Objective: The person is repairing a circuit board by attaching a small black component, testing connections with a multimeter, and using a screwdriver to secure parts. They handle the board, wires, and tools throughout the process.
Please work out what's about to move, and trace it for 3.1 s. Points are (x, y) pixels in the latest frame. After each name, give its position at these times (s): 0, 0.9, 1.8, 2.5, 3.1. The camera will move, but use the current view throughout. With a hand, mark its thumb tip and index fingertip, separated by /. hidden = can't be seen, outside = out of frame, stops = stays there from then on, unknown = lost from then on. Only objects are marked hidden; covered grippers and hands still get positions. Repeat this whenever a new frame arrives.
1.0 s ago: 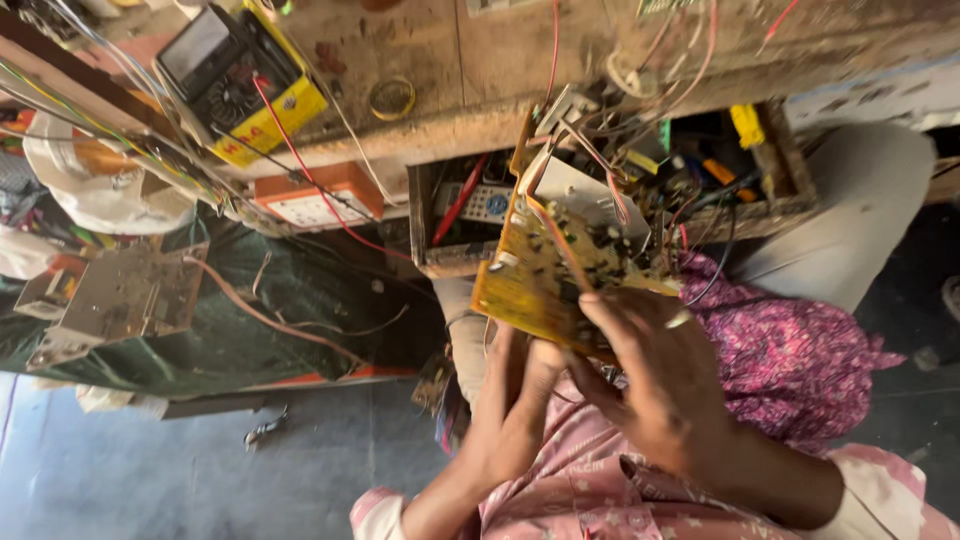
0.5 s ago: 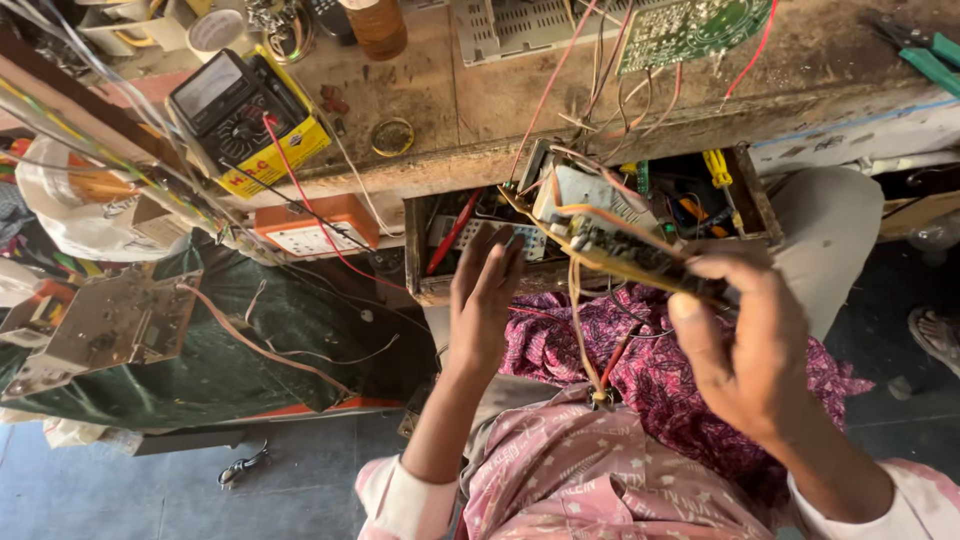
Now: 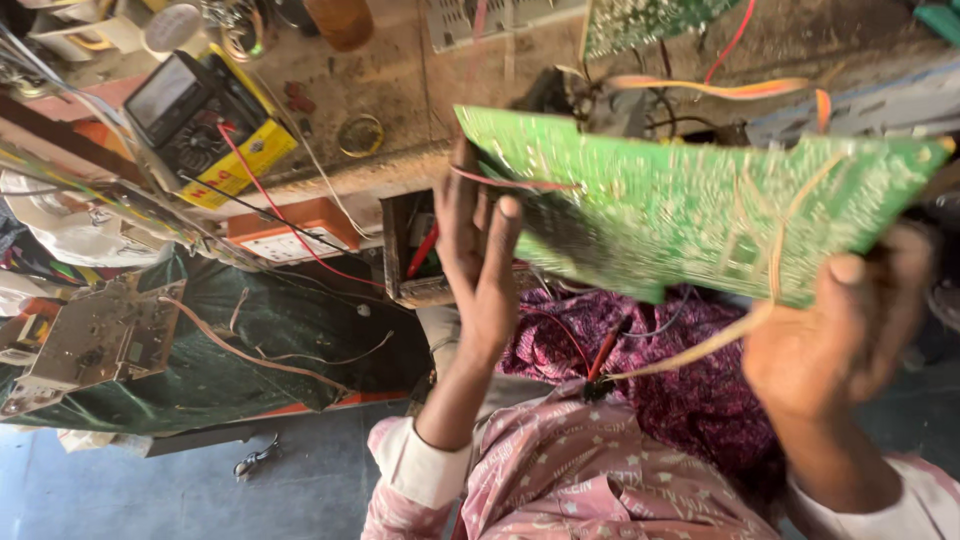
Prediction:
large green circuit board: (682, 202) (612, 186) (601, 192) (596, 180) (572, 167)
beige ribbon wire: (735, 330) (737, 269) (716, 281) (708, 245) (743, 245)
right hand: (848, 271)/(849, 242) (754, 197)/(758, 184) (719, 209)/(752, 171) (700, 190)/(706, 146) (755, 198)/(792, 175)

